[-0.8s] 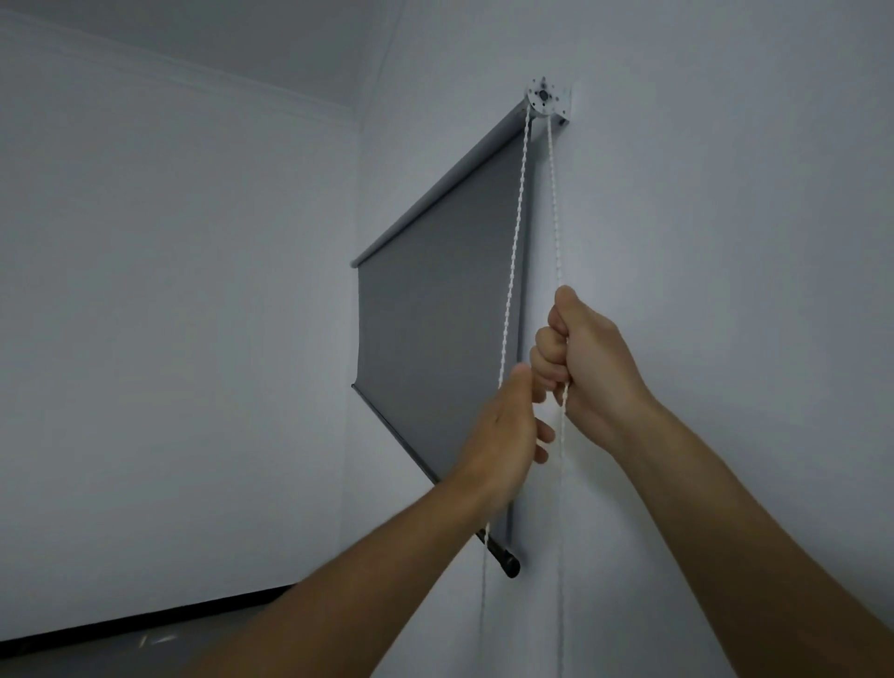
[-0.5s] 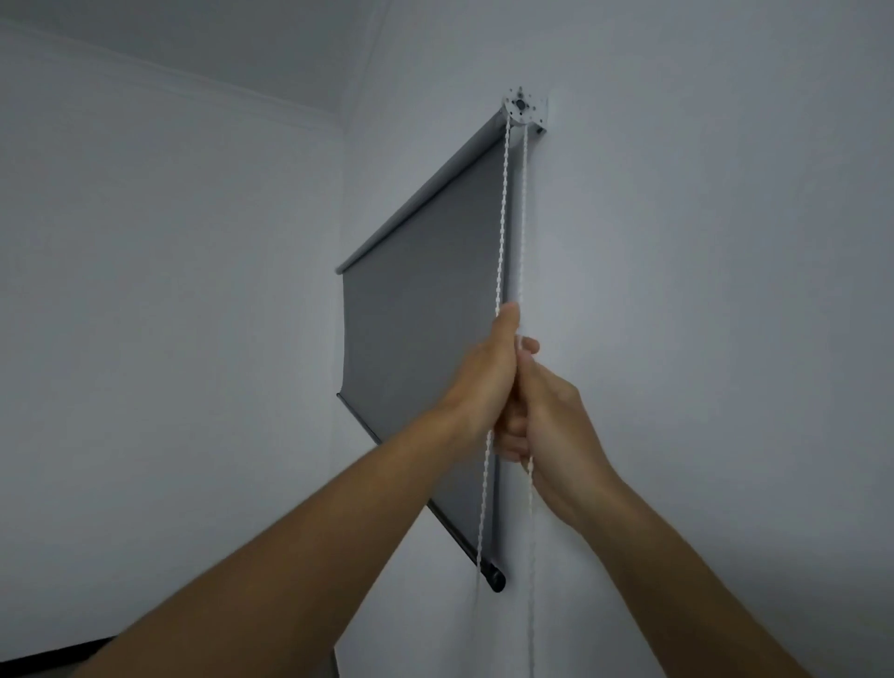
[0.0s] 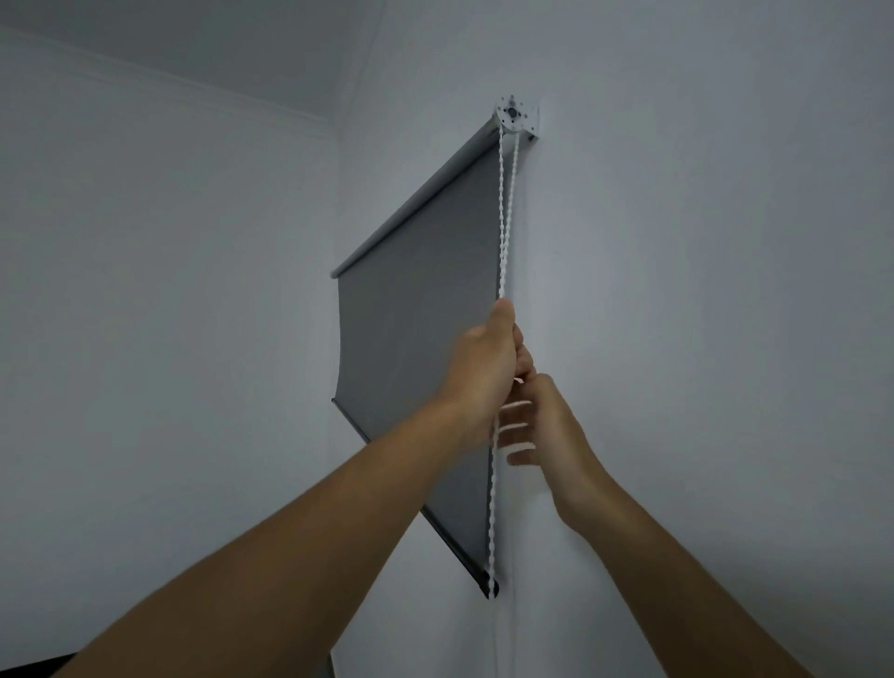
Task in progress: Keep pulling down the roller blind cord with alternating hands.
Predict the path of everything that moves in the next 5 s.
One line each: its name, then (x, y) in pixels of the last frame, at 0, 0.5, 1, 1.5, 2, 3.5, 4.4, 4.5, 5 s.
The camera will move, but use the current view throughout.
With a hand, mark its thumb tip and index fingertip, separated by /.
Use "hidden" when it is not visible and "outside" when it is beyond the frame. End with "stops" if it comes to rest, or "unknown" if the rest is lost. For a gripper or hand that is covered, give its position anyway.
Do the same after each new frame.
white beaded blind cord: (500, 391) (508, 366) (525, 397) (498, 379) (534, 357) (521, 362) (521, 379) (519, 379) (511, 369)
gray roller blind: (418, 335) (406, 335) (405, 338) (410, 335) (407, 345) (409, 352) stops
left hand: (509, 303)/(513, 351) (509, 344)/(533, 408) (475, 379)/(511, 434) (504, 267)/(517, 314) (530, 341)/(561, 395) (527, 327)/(552, 374) (509, 299)/(537, 363) (518, 281)/(537, 331) (516, 302)/(547, 345)
right hand: (520, 380)/(488, 405) (523, 311)/(480, 331) (517, 287)/(533, 331) (482, 378)/(501, 440) (543, 279)/(499, 303) (549, 328)/(494, 351) (522, 319)/(488, 368) (515, 345)/(502, 401) (546, 336)/(506, 353)

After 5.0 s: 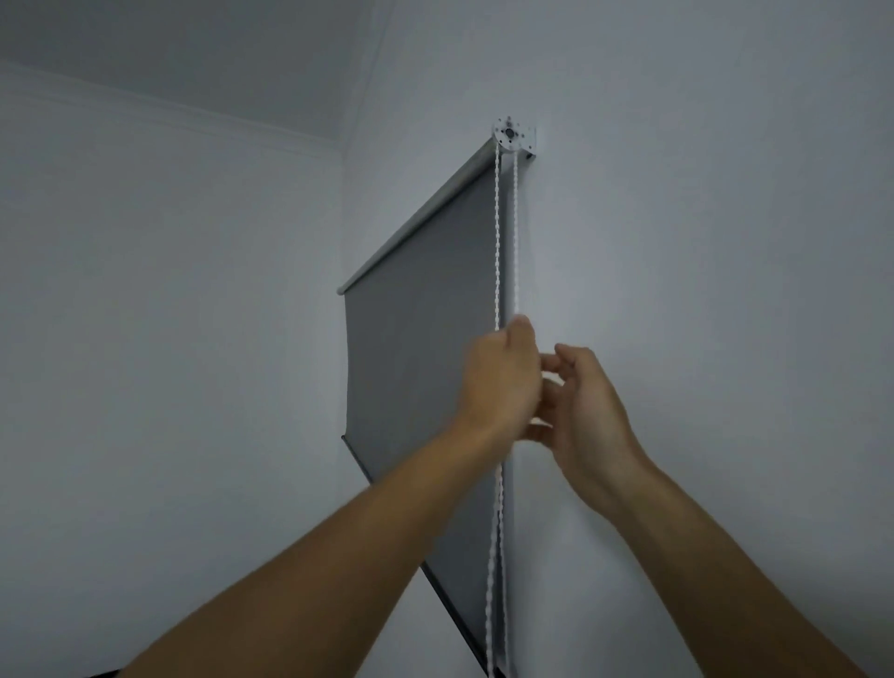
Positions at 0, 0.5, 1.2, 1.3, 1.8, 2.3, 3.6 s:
white beaded blind cord: (515, 384) (532, 392) (513, 391) (516, 390) (525, 366) (530, 407) (519, 395)
gray roller blind: (420, 372) (414, 380) (415, 378) (416, 376) (410, 385) stops
left hand: (519, 319)/(550, 360) (539, 401)/(532, 463) (521, 293)/(545, 339) (526, 293)/(537, 339) (522, 349)/(552, 379) (505, 366)/(532, 399) (522, 395)/(538, 424)
right hand: (549, 351)/(510, 368) (524, 290)/(539, 315) (510, 385)/(516, 436) (509, 397)/(522, 451) (529, 305)/(492, 331) (522, 318)/(534, 341) (512, 441)/(487, 466)

